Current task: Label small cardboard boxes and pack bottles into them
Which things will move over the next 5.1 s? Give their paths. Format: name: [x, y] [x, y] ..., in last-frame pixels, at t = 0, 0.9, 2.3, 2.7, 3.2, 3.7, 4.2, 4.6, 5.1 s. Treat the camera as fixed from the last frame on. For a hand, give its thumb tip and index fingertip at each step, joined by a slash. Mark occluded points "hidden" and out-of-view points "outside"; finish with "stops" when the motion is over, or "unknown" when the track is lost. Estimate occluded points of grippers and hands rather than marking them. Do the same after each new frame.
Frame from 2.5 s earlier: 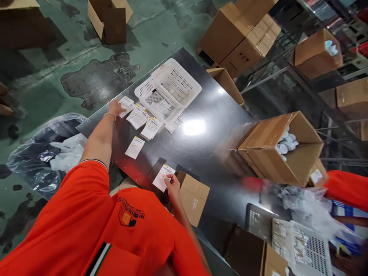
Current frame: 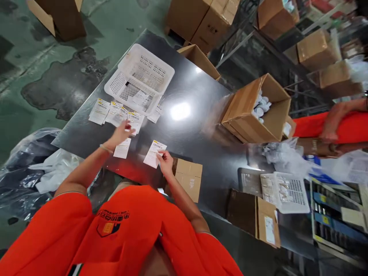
strip of white shipping labels: [155, 154] [134, 145] [159, 215] [160, 209] [162, 207] [175, 212] [181, 199] [167, 208] [156, 206]
left hand: [132, 129]/[127, 123] [136, 150]/[134, 145] [150, 210]/[145, 213] [157, 212]/[152, 208] [155, 201]/[151, 204] [179, 240]/[174, 216] [186, 220]/[180, 209] unknown
right hand: [156, 154]/[157, 154] [152, 95]/[154, 96] [168, 199]/[171, 197] [167, 198]/[172, 200] [171, 197]/[174, 195] [177, 216]/[171, 211] [179, 208]/[178, 201] [206, 191]/[201, 193] [178, 189]/[175, 184]

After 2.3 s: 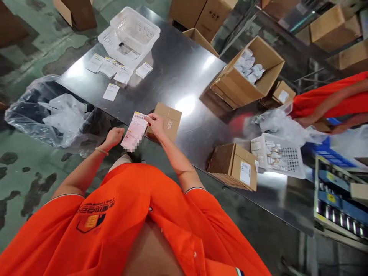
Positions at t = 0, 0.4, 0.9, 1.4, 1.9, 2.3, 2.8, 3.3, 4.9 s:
strip of white shipping labels: [135, 131] [136, 128] [139, 128] [144, 119] [154, 118] [146, 140] [138, 140] [144, 143] [143, 142]
left hand: [129, 132]/[124, 133] [133, 129]/[130, 128] [132, 122]/[129, 123] [142, 130]/[145, 127] [154, 129]/[154, 131] unknown
right hand: [141, 114]/[146, 119] [142, 118]/[147, 122] [146, 118]/[150, 120] [147, 125]/[144, 127] [152, 128]/[153, 125] [182, 125]/[179, 130] [160, 133]/[159, 130] [161, 130]/[161, 122] [149, 147]/[151, 146]

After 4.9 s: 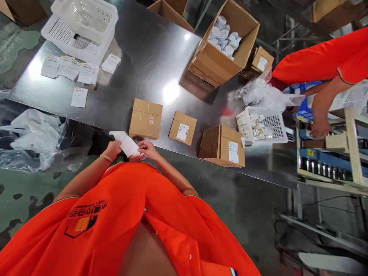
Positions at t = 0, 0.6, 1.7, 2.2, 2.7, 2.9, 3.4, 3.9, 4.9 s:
strip of white shipping labels: [128, 145] [137, 144] [125, 138] [137, 144] [135, 155] [136, 154] [142, 146] [143, 142] [140, 146]
small flattened cardboard box: [145, 119] [145, 119] [145, 119] [185, 124] [185, 128] stops
small flattened cardboard box: hidden hidden hidden [145, 119] [145, 119] [145, 119] [145, 119] [145, 119] [155, 120]
left hand: [130, 134]/[128, 132] [143, 148]/[140, 143] [130, 136]/[129, 130] [141, 146]/[138, 143] [125, 142]/[125, 143] [139, 157]/[136, 146] [146, 146]/[143, 140] [147, 150]/[143, 147] unknown
right hand: [134, 149]/[136, 147] [144, 142]/[142, 143] [159, 123]/[161, 118] [187, 129]/[191, 126] [136, 153]/[137, 149] [135, 150]/[137, 149] [143, 142]/[143, 141] [149, 119]/[149, 119] [170, 128]/[168, 127]

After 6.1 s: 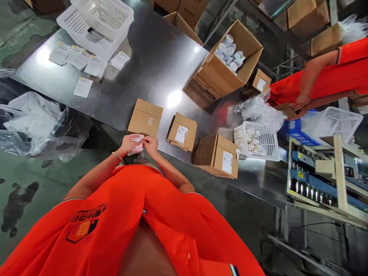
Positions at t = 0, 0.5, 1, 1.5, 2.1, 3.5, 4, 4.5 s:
strip of white shipping labels: [136, 144] [139, 143] [129, 144] [136, 146] [133, 153] [129, 142] [140, 144] [136, 151]
small flattened cardboard box: [145, 118] [145, 118] [146, 119] [180, 125] [183, 132] [183, 132] hidden hidden
small flattened cardboard box: hidden hidden hidden [145, 119] [145, 119] [144, 121] [182, 123] [184, 132]
left hand: [142, 144]/[138, 138] [143, 151]/[138, 150] [129, 138]/[127, 134] [141, 148]/[139, 143] [131, 141]/[129, 139] [130, 136]/[128, 131] [139, 146]/[138, 141] [135, 142]/[133, 140]
right hand: [140, 141]/[140, 142] [149, 116]/[149, 116] [149, 124]/[152, 118] [187, 133]/[187, 132] [134, 147]/[136, 145] [158, 127]/[160, 123] [188, 133]/[193, 129] [137, 150]/[138, 146]

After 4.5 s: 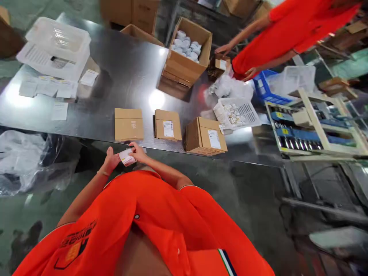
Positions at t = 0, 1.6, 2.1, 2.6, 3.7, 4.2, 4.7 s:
small flattened cardboard box: [129, 124] [130, 126] [165, 124] [166, 125] [166, 125] [166, 125] hidden
small flattened cardboard box: hidden hidden [129, 125] [129, 125] [129, 125] [131, 125] [165, 124]
left hand: [124, 147]/[123, 147] [121, 144]/[120, 139] [130, 154]/[128, 148] [123, 149]/[121, 146] unknown
right hand: [129, 155]/[128, 151] [143, 128]/[144, 126] [158, 132]/[160, 128] [125, 150]/[127, 148] [126, 132]/[127, 124] [143, 127]/[145, 125] [167, 126]/[170, 122]

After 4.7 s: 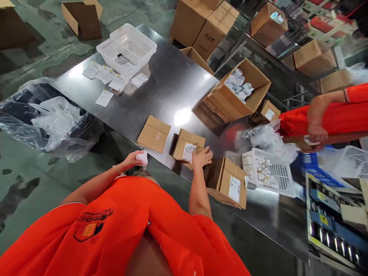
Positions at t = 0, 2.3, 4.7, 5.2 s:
small flattened cardboard box: [154, 133] [172, 135] [190, 148] hidden
small flattened cardboard box: hidden [150, 132] [155, 134] [194, 148]
left hand: [144, 161]/[145, 155] [145, 149]/[146, 145] unknown
right hand: [190, 150]/[194, 148] [183, 143]/[185, 140] [162, 139]/[165, 136] [164, 152]/[168, 149]

